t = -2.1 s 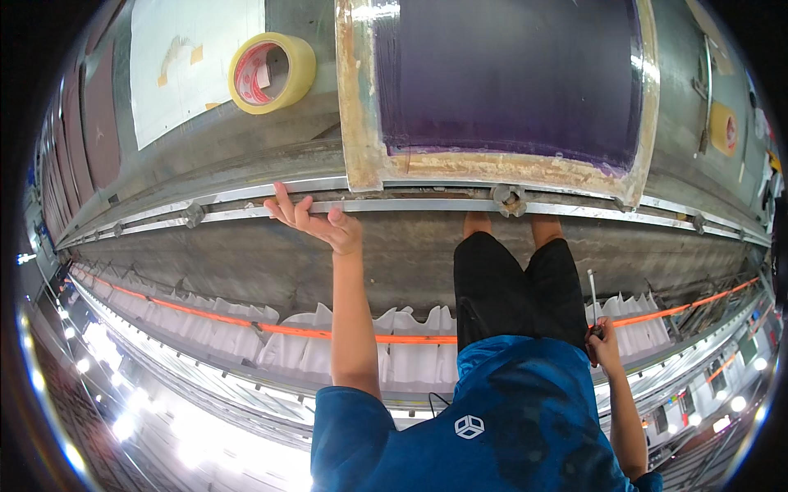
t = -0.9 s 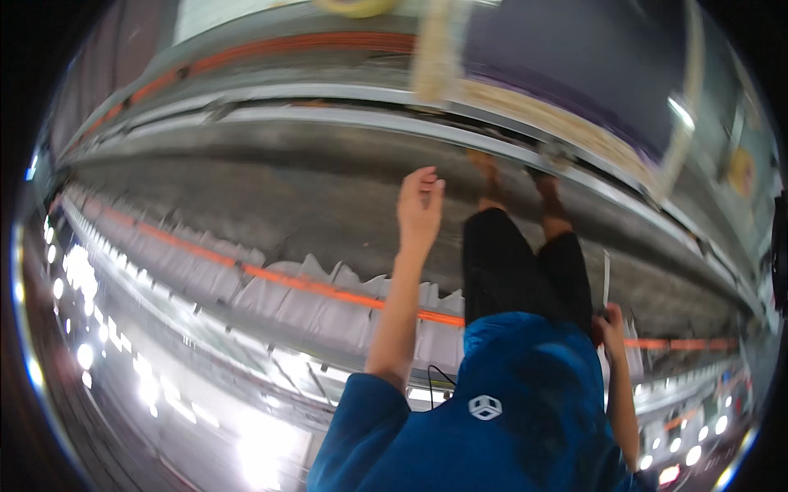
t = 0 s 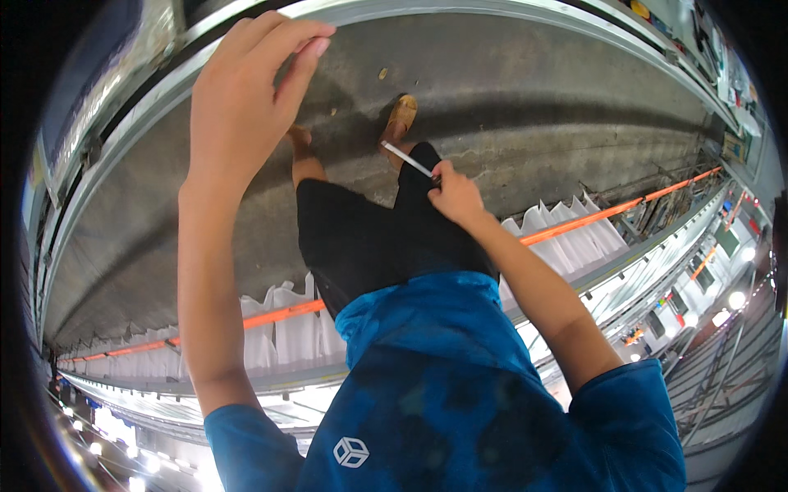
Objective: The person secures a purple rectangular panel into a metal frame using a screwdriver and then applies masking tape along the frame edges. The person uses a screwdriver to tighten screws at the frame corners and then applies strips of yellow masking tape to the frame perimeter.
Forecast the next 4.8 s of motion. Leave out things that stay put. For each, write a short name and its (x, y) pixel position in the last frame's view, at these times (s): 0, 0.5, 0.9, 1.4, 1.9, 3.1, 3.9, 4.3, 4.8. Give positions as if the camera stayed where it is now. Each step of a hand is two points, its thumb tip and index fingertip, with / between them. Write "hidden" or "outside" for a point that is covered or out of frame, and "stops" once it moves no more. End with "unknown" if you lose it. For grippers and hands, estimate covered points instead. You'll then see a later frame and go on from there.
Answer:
red-handled screwdriver: (430, 173) (415, 176) (420, 171) (531, 72) outside outside outside outside (439, 6)
left hand: (313, 50)/(323, 33) (442, 10)/(456, 1) outside (487, 11)/outside (475, 13)/outside (471, 22)/outside (468, 2)/outside (406, 25)/(413, 3) (315, 39)/(354, 66)
right hand: (435, 191)/(440, 174) (420, 189)/(424, 176) (424, 182)/(428, 168) (522, 79)/(522, 52) (505, 5)/outside outside outside (513, 1)/(517, 7) (362, 51)/(371, 42)

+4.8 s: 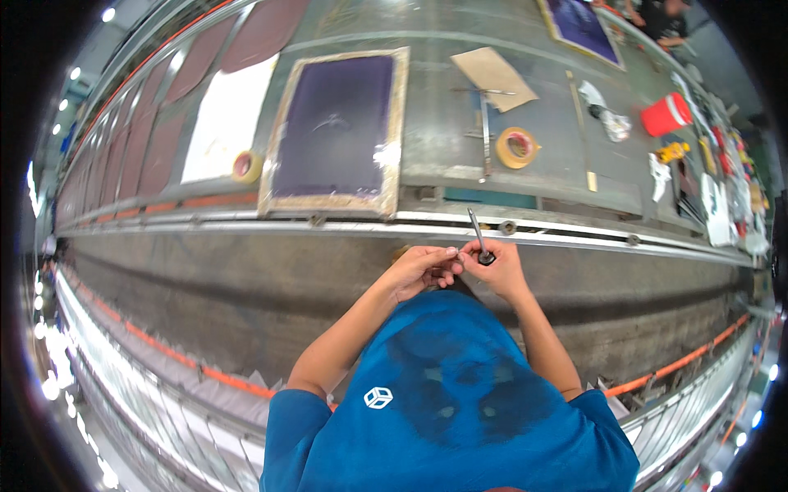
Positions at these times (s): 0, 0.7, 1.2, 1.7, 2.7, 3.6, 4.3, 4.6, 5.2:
red-handled screwdriver: (483, 248) (468, 286) (468, 291) (382, 295) (260, 256) (263, 228) (254, 219) (252, 216) (244, 211)
small metal screw: (457, 251) (394, 303) (374, 299) (309, 271) (250, 238) (287, 220) (287, 218) (285, 217) hidden
left hand: (452, 251)/(458, 261) (383, 303)/(393, 294) (362, 304)/(369, 293) (305, 274)/(311, 262) (244, 235)/(252, 234) (280, 221)/(292, 219) stops
right hand: (462, 258)/(464, 255) (455, 309)/(444, 294) (473, 318)/(454, 287) (400, 315)/(391, 280) (270, 276)/(259, 247) (265, 247)/(260, 218) (256, 232)/(250, 210) (252, 225)/(248, 207) (241, 214)/(243, 200)

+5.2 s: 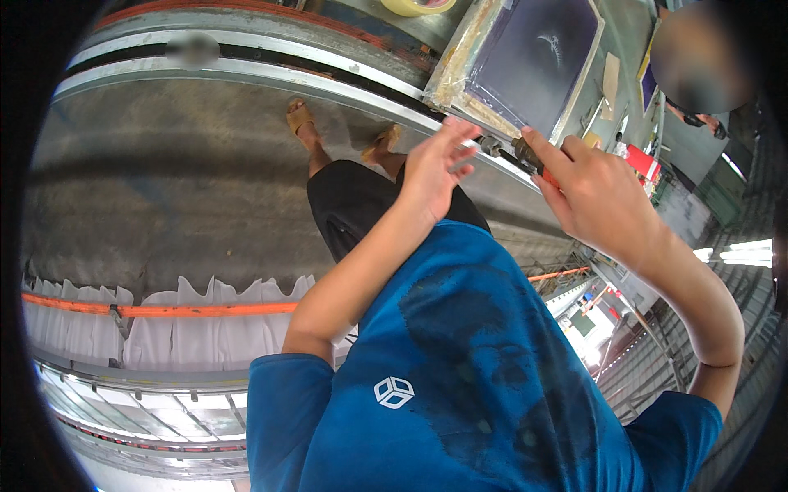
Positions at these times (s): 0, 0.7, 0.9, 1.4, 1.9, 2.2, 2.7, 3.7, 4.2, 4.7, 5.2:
red-handled screwdriver: (518, 146) (544, 140) (538, 132) (538, 146) (529, 138) (533, 135) (542, 126) (536, 138) (539, 125) (539, 123) (545, 126)
left hand: (453, 122)/(471, 124) (524, 146)/(538, 117) (527, 146)/(535, 118) (530, 148)/(521, 138) (531, 130)/(512, 134) (535, 128)/(514, 132) (537, 119)/(521, 121) (530, 124)/(508, 128) (530, 114)/(504, 121) (525, 107)/(503, 118) (528, 105)/(508, 117)
right hand: (547, 178)/(535, 136) (562, 136)/(564, 142) (557, 157)/(549, 122) (558, 130)/(544, 164) (554, 173)/(542, 127) (548, 161)/(554, 130) (560, 156)/(566, 119) (550, 149)/(563, 141) (571, 164)/(566, 120) (571, 153)/(556, 114) (570, 118)/(564, 151)

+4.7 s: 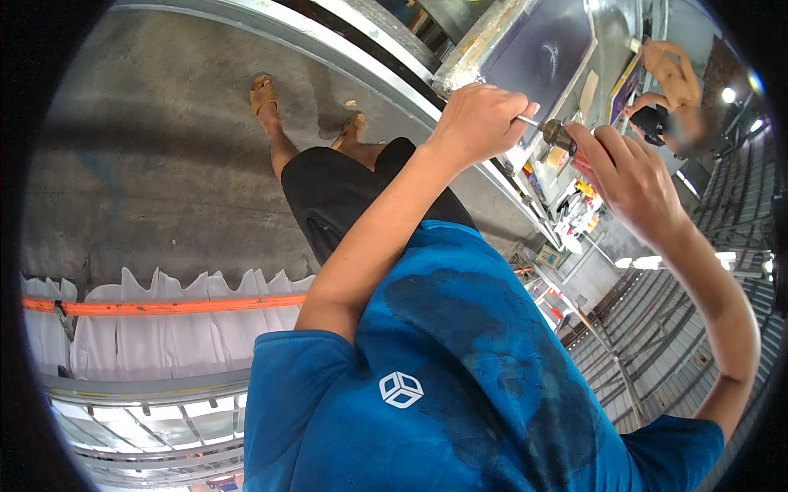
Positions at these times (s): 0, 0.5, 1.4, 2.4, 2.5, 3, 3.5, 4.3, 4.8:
red-handled screwdriver: (550, 130) (557, 134) (555, 138) (550, 139) (550, 137) (552, 133) (546, 135) (543, 144) (530, 142)
left hand: (534, 113)/(510, 119) (537, 111)/(514, 119) (548, 112)/(524, 123) (543, 110)/(522, 122) (546, 112)/(524, 123) (543, 103)/(523, 112) (524, 109)/(517, 114) (526, 139)/(530, 130) (513, 130)/(519, 128)
right hand: (579, 163)/(577, 126) (590, 132)/(572, 160) (577, 168)/(581, 139) (581, 175)/(584, 140) (577, 171)/(576, 144) (577, 171)/(575, 134) (578, 166)/(579, 131) (582, 157)/(561, 160) (555, 179)/(558, 153)

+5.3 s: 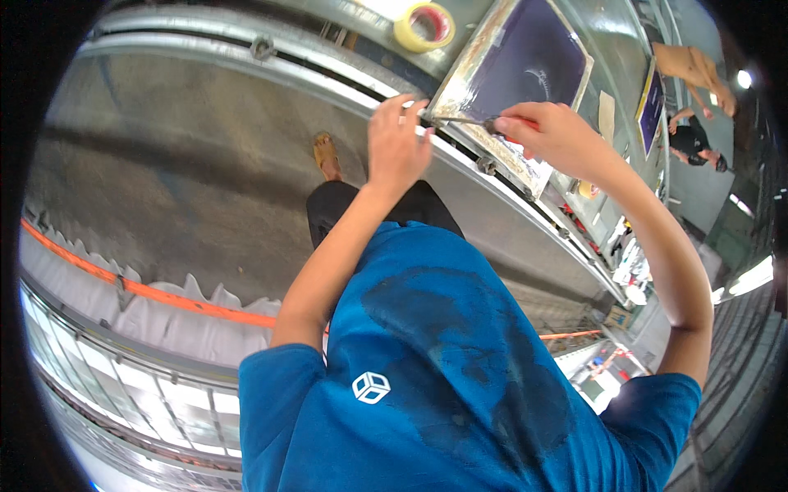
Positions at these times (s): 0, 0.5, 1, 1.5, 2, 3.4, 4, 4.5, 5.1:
red-handled screwdriver: (489, 124) (495, 122) (581, 110) (575, 160) (587, 162) stops
framed purple printing screen: (527, 76) (527, 76) (527, 76) (527, 76) (527, 76) (524, 88) (512, 105) stops
yellow tape roll: (587, 188) (587, 188) (587, 188) (587, 188) (587, 188) (587, 188) (587, 188) (579, 181) (575, 177)
left hand: (428, 131)/(423, 103) (416, 121)/(412, 93) (410, 116)/(402, 94) (379, 111)/(383, 95) (406, 59)/(377, 64) (438, 44)/(401, 35) (410, 80)/(375, 56) (451, 89)/(435, 87) (440, 117)/(437, 111)
right hand: (505, 125)/(510, 129) (474, 135)/(491, 126) (564, 101)/(551, 96) (557, 158)/(567, 160) (555, 152)/(565, 152) (577, 148)/(568, 151) (567, 156)/(566, 157) (578, 186)/(581, 183) (570, 181)/(576, 175)

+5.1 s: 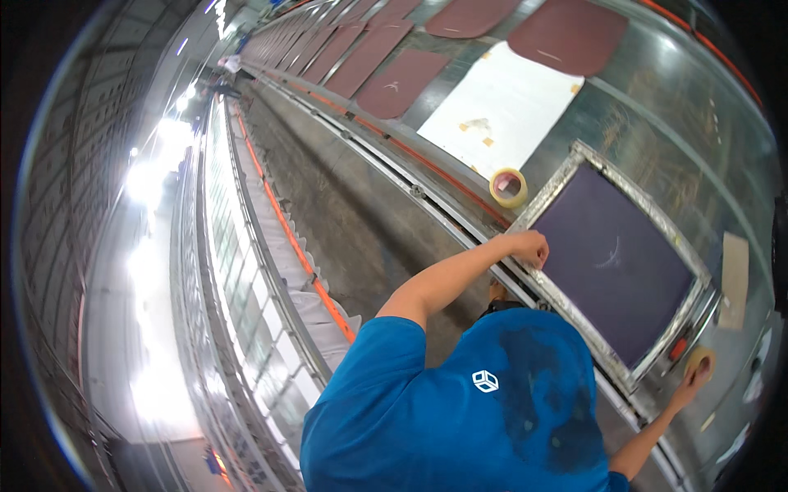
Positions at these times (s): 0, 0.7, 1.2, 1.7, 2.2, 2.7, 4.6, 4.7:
yellow tape roll: (699, 365) (605, 283) (553, 243) (581, 245) (548, 282) (492, 217) (496, 10) (485, 2)
left hand: (537, 269)/(538, 265) (540, 282)/(553, 231) (547, 237)/(563, 237) (566, 231)/(580, 243) (540, 287)/(543, 274) (514, 230)/(499, 221) outside/(493, 6) outside
right hand: (693, 370)/(703, 364) (635, 293)/(618, 289) (635, 302)/(624, 284) (586, 276)/(603, 264) (578, 293)/(577, 295) (632, 359)/(633, 366) (543, 330)/(548, 326) (548, 330)/(553, 325)

